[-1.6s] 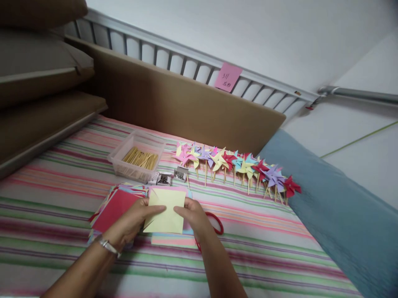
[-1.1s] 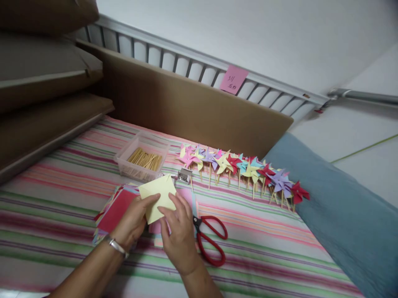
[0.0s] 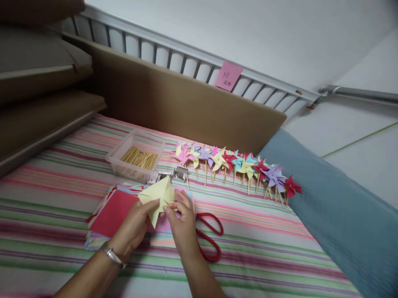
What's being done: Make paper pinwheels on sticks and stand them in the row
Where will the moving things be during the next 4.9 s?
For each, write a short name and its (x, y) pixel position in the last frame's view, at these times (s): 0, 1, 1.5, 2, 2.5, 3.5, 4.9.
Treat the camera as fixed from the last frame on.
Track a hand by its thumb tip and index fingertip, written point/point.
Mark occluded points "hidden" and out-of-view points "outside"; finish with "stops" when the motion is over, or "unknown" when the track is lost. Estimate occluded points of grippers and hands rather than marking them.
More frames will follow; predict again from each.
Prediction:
yellow paper pinwheel: (159, 199) (156, 198) (155, 197) (151, 205) (154, 208) (159, 211) (171, 233)
left hand: (164, 199)/(166, 195) (162, 198)/(161, 193) (160, 197)/(159, 194) (154, 205)/(155, 199) (157, 209)/(159, 205) (166, 213)/(166, 207) (172, 235)/(173, 235)
right hand: (166, 207)/(164, 211) (162, 212)/(164, 209) (169, 205)/(167, 207) (172, 213)/(164, 212) (166, 217)/(161, 219) (164, 211)/(164, 214) (178, 233)/(168, 204)

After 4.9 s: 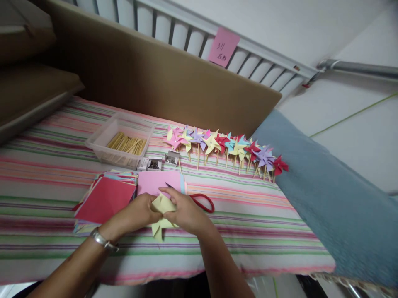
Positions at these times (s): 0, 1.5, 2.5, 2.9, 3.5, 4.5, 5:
yellow paper pinwheel: (162, 215) (142, 187) (154, 194) (154, 194) (155, 194) (154, 203) (162, 206)
left hand: (162, 216)/(164, 217) (141, 187)/(143, 183) (154, 195)/(154, 195) (156, 195)/(153, 198) (158, 195)/(154, 199) (153, 205)/(152, 207) (162, 206)/(160, 201)
right hand: (169, 214)/(158, 189) (160, 198)/(152, 197) (157, 196)/(158, 199) (157, 195)/(157, 199) (158, 194)/(158, 197) (163, 198)/(166, 175) (166, 207)/(163, 180)

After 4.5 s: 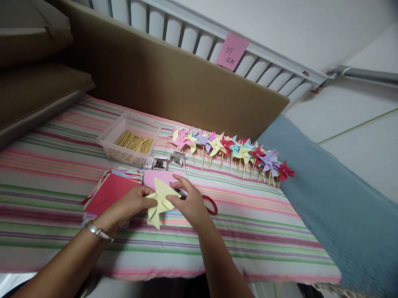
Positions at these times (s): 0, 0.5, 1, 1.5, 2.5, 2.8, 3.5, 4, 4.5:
yellow paper pinwheel: (160, 201) (167, 205) (166, 193) (167, 195) (151, 189) (157, 192) (159, 195) stops
left hand: (159, 203)/(157, 204) (167, 204)/(165, 199) (170, 193)/(169, 193) (169, 195)/(166, 195) (151, 189)/(153, 189) (157, 192)/(157, 195) (163, 193)/(160, 197) (163, 193)/(160, 197) unknown
right hand: (168, 196)/(172, 175) (171, 205)/(168, 179) (167, 194)/(174, 173) (167, 194)/(174, 173) (162, 200)/(157, 201) (162, 198)/(158, 200) (160, 195)/(159, 197) (163, 195)/(161, 195) (162, 196)/(164, 180)

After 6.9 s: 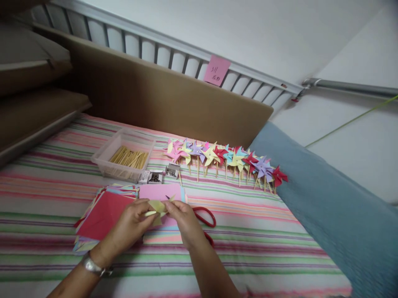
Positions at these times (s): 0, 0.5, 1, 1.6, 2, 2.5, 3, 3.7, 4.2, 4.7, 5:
yellow paper pinwheel: (157, 211) (157, 211) (153, 201) (122, 181) (106, 179) (98, 180) (107, 181) (105, 180) (103, 181) (110, 183) (112, 185)
left hand: (157, 212)/(161, 213) (157, 213)/(163, 215) (153, 201)/(152, 203) (122, 181)/(122, 178) (105, 179)/(108, 177) (96, 180)/(101, 177) (106, 181)/(109, 178) (105, 179)/(107, 177) (102, 179)/(105, 177) (109, 183)/(109, 181) (113, 185)/(112, 182)
right hand: (164, 202)/(160, 207) (161, 204)/(162, 211) (174, 193)/(174, 194) (169, 194)/(165, 193) (154, 178)/(154, 181) (153, 174)/(155, 177) (160, 173)/(159, 178) (157, 179)/(156, 180) (158, 174)/(157, 177) (163, 210)/(161, 214) (165, 210)/(163, 214)

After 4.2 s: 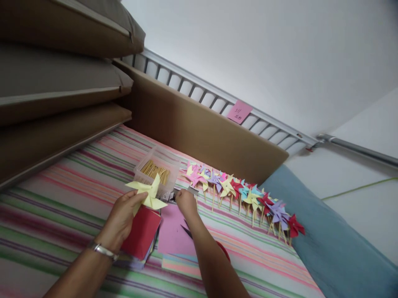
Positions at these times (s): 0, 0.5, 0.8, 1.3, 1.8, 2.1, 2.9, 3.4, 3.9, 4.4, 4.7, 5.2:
yellow paper pinwheel: (149, 194) (153, 196) (154, 199) (158, 199) (156, 199) (157, 199) (157, 200) (159, 201) stops
small metal fastener: hidden (178, 234) (180, 235) (184, 220) (179, 232) (178, 238) (178, 238) (178, 238) (178, 238) (176, 241) (176, 241) hidden
left hand: (151, 192)/(150, 190) (154, 197)/(151, 194) (156, 199)/(153, 195) (159, 199)/(156, 195) (158, 198)/(154, 195) (160, 200)/(156, 196) (158, 200)/(155, 197) (161, 202)/(157, 198) stops
right hand: (181, 194)/(178, 197) (183, 233)/(180, 238) (184, 234)/(182, 238) (187, 220)/(185, 223) (184, 231)/(182, 235) (184, 234)/(181, 237) (181, 232)/(175, 234) (183, 237)/(177, 240) (184, 236)/(179, 243) (178, 239)/(172, 242) (178, 240)/(172, 239) (178, 242)/(174, 245)

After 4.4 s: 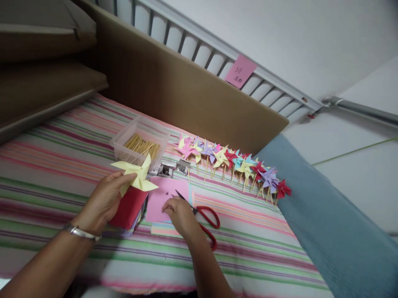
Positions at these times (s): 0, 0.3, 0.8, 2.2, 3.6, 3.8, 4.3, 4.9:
yellow paper pinwheel: (138, 175) (139, 175) (140, 175) (176, 195) (173, 196) stops
left hand: (140, 176)/(138, 171) (140, 175)/(137, 171) (142, 175)/(139, 172) (169, 197)/(173, 198) (173, 199)/(172, 201) (174, 199)/(170, 201) (173, 197)/(170, 198) (175, 195)/(170, 199)
right hand: (167, 209)/(161, 211) (167, 210)/(160, 209) (166, 211)/(162, 214) (187, 197)/(187, 197) (188, 197)/(189, 199) (186, 199)/(187, 201) (190, 196)/(191, 197) (177, 201)/(174, 204)

